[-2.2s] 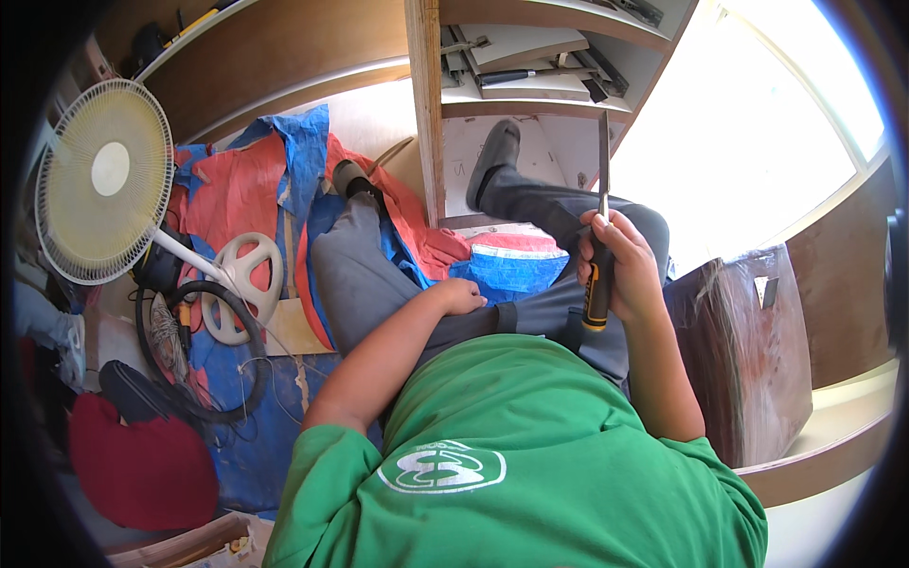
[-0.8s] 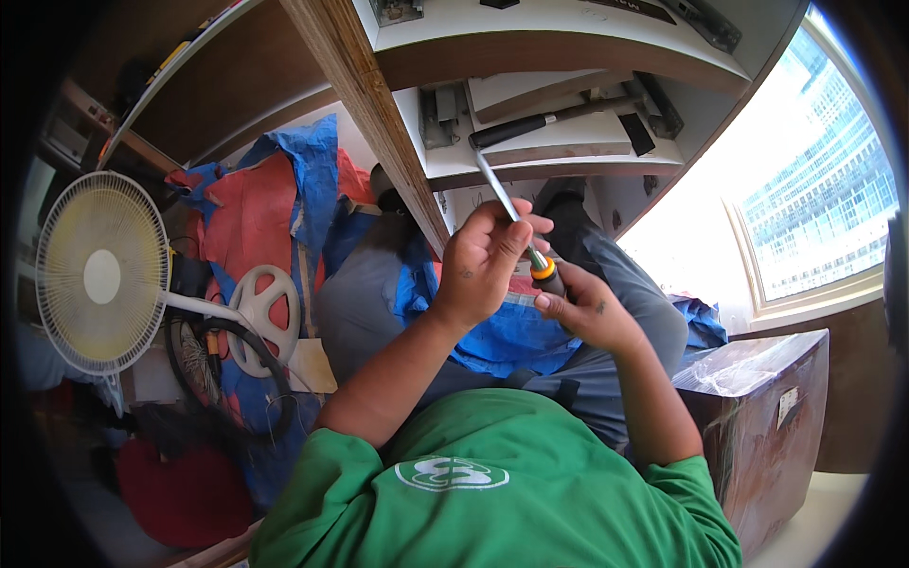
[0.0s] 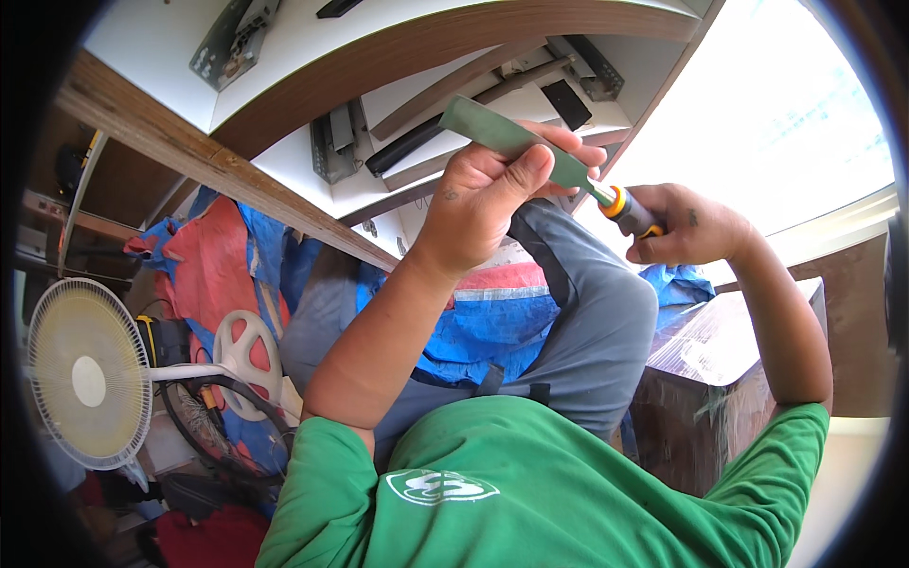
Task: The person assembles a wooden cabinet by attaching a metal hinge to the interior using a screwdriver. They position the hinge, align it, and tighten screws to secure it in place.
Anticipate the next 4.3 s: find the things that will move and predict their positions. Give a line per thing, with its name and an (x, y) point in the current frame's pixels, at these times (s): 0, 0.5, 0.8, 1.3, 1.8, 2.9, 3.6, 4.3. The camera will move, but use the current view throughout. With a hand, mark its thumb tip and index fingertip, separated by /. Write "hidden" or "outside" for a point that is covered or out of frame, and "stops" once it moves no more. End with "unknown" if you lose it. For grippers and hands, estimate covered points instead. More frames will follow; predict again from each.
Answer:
chisel with black and yellow handle: (575, 175) (602, 104) (604, 81) (585, 88) (599, 93) (594, 82) (583, 85) (537, 115)
left hand: (543, 149)/(578, 139) (584, 78)/(588, 73) (590, 55)/(593, 56) (583, 61)/(586, 64) (592, 69)/(592, 72) (584, 59)/(585, 64) (570, 58)/(570, 63) (528, 84)/(529, 87)
right hand: (632, 254)/(627, 225) (647, 146)/(658, 118) (646, 129)/(663, 117) (632, 126)/(658, 127) (634, 125)/(656, 132) (633, 115)/(654, 118) (624, 112)/(648, 118) (585, 139)/(623, 139)

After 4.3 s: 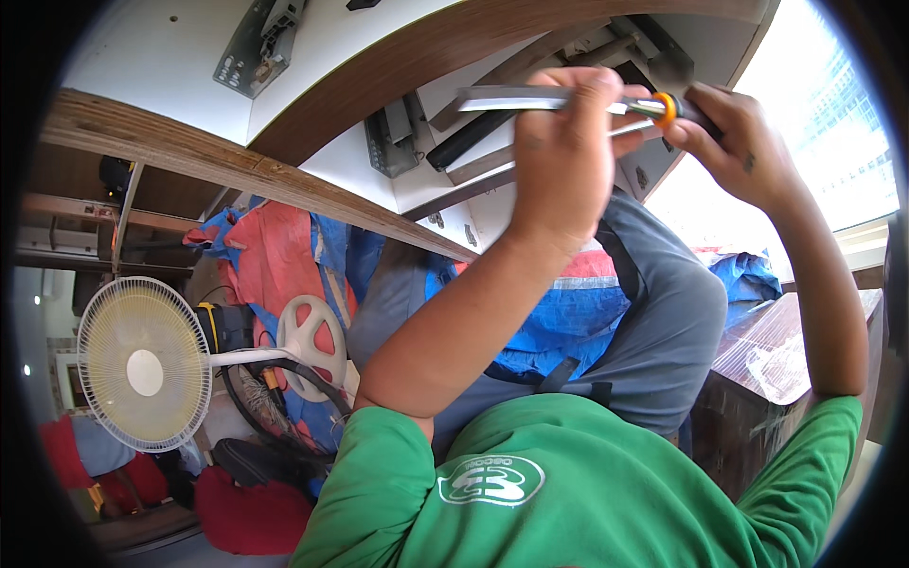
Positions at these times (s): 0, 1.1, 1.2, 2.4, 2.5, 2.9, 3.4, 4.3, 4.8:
chisel with black and yellow handle: (608, 104) (648, 84) (653, 77) (601, 78) (632, 81) (606, 81) (656, 77) (614, 77) (632, 76)
left hand: (597, 71)/(598, 73) (650, 52)/(656, 62) (653, 49)/(660, 58) (594, 57)/(605, 61) (627, 56)/(632, 61) (600, 62)/(606, 62) (653, 58)/(653, 62) (615, 49)/(618, 60) (636, 56)/(639, 64)
right hand: (661, 131)/(699, 130) (696, 116)/(718, 119) (697, 110)/(720, 113) (652, 108)/(678, 104) (678, 113)/(699, 115) (656, 114)/(682, 112) (696, 116)/(711, 116) (675, 106)/(697, 107) (672, 100)/(702, 109)

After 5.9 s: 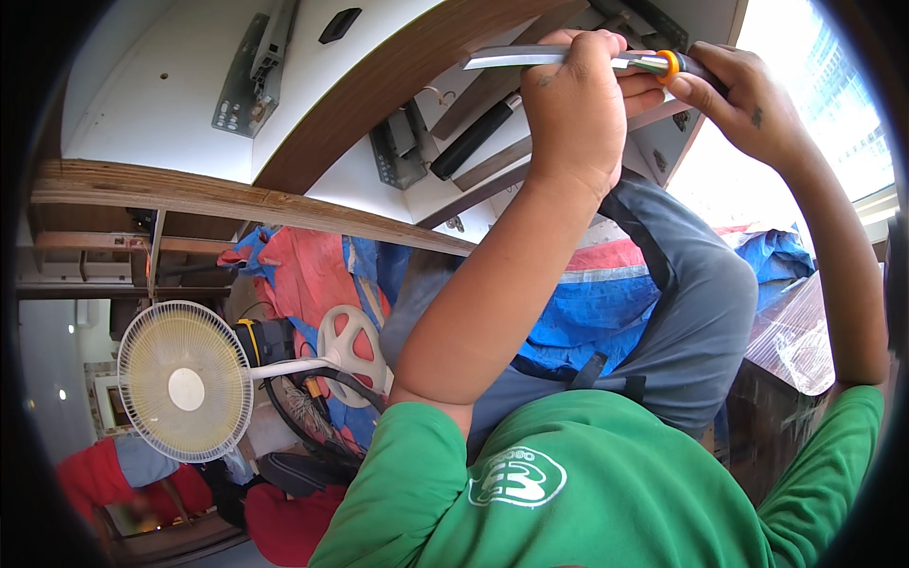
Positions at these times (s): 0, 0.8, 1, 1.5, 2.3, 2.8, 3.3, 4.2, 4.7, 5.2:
chisel with black and yellow handle: (612, 58) (727, 192) (673, 268) (653, 281) (627, 252) (621, 254) (620, 259) (623, 256) stops
left hand: (594, 39)/(603, 48) (489, 209)/(497, 218) (473, 204)/(460, 195) (468, 169)/(450, 149) (497, 137)/(490, 133) (503, 129)/(502, 129) (508, 127)/(501, 123) (501, 140)/(490, 126) (497, 135)/(476, 130) (482, 135)/(475, 136)
right hand: (650, 72)/(687, 80) (757, 226)/(734, 294) (703, 292)/(675, 356) (671, 311)/(647, 347) (640, 262)/(636, 294) (634, 263)/(635, 295) (632, 268)/(628, 300) (633, 262)/(632, 294) (633, 265)/(630, 298) (640, 263)/(630, 295)

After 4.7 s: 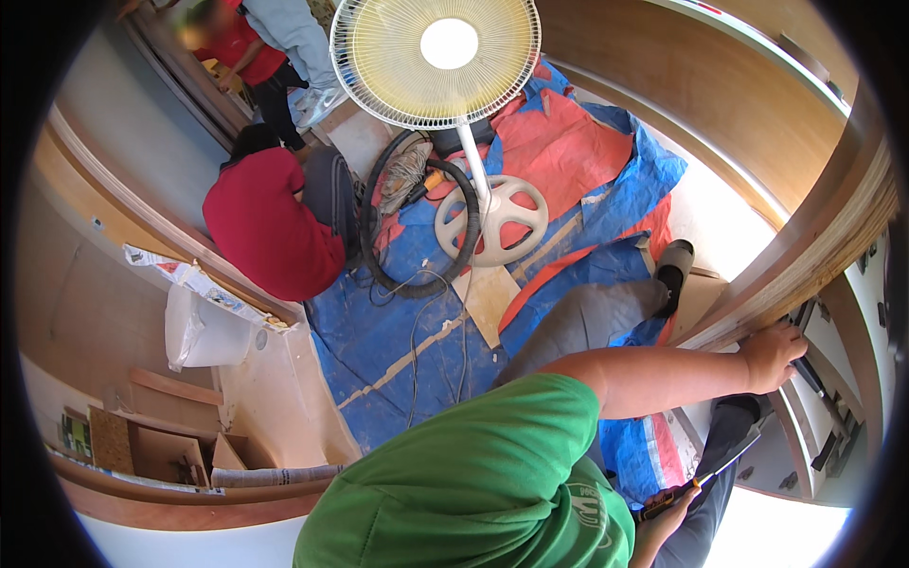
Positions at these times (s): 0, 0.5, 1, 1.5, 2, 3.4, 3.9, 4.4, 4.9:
left hand: (792, 373)/(795, 357) (793, 364)/(793, 360) (792, 364)/(796, 355) (786, 372)/(799, 360) (789, 372)/(799, 362) (782, 360)/(795, 354) (791, 349)/(793, 347) (786, 340)/(789, 337) (782, 357)/(792, 354)

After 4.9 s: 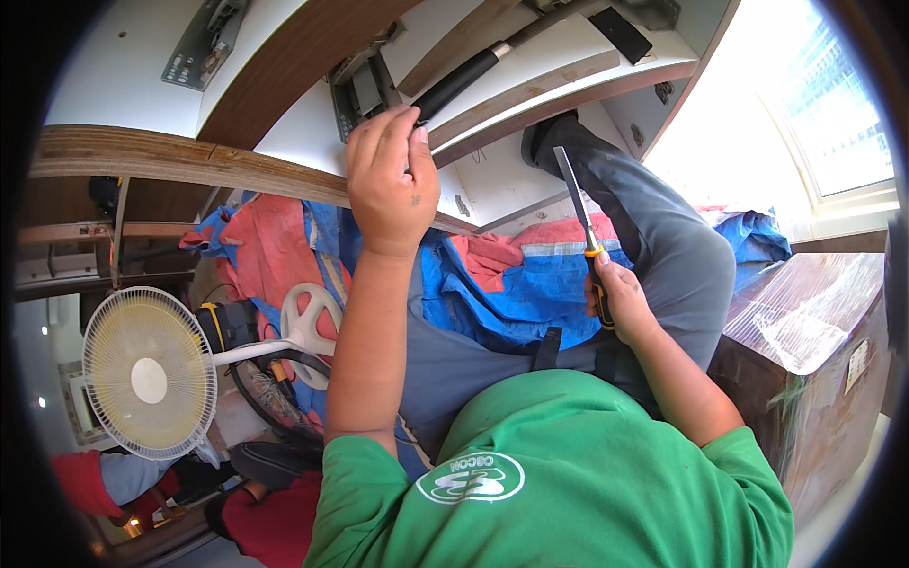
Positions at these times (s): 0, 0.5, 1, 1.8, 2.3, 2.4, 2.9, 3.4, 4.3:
chisel with black and yellow handle: (589, 236) (591, 237) (588, 238) (589, 238) (589, 235) (591, 236) (644, 174) (647, 82) (592, 36)
left hand: (417, 133)/(414, 114) (404, 120)/(404, 112) (404, 126)/(404, 112) (427, 130)/(432, 141) (344, 106)/(367, 86) (303, 92)/(335, 72) (469, 118)/(491, 138) (560, 128)/(562, 119) (570, 3)/(601, 17)
right hand: (601, 252)/(590, 291) (600, 252)/(589, 289) (599, 251)/(590, 289) (600, 251)/(590, 290) (602, 251)/(591, 289) (603, 253)/(592, 288) (656, 214)/(632, 222) (672, 128)/(712, 135) (658, 81)/(672, 63)

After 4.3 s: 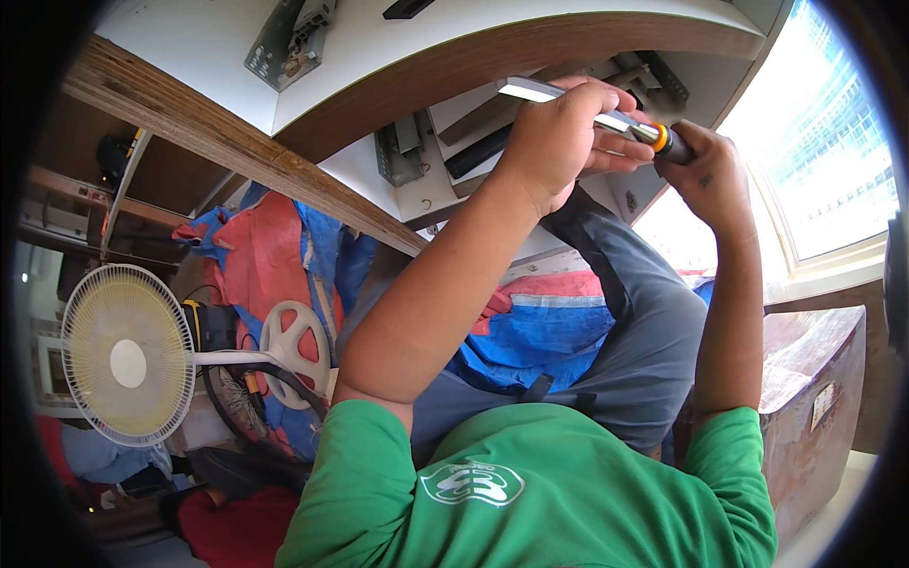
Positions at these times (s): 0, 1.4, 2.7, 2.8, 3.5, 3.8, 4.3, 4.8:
chisel with black and yellow handle: (614, 119) (585, 116) (625, 117) (624, 116) (603, 118) (582, 120) (605, 109) (548, 121)
left hand: (606, 94)/(626, 107) (579, 92)/(603, 92) (623, 91)/(617, 135) (624, 91)/(618, 135) (603, 91)/(601, 133) (594, 91)/(593, 133) (593, 89)/(591, 131) (570, 93)/(564, 135)
right hand: (660, 162)/(674, 146) (651, 145)/(655, 126) (665, 152)/(669, 134) (664, 152)/(670, 134) (653, 151)/(660, 133) (652, 151)/(663, 138) (652, 147)/(658, 131) (630, 151)/(641, 136)

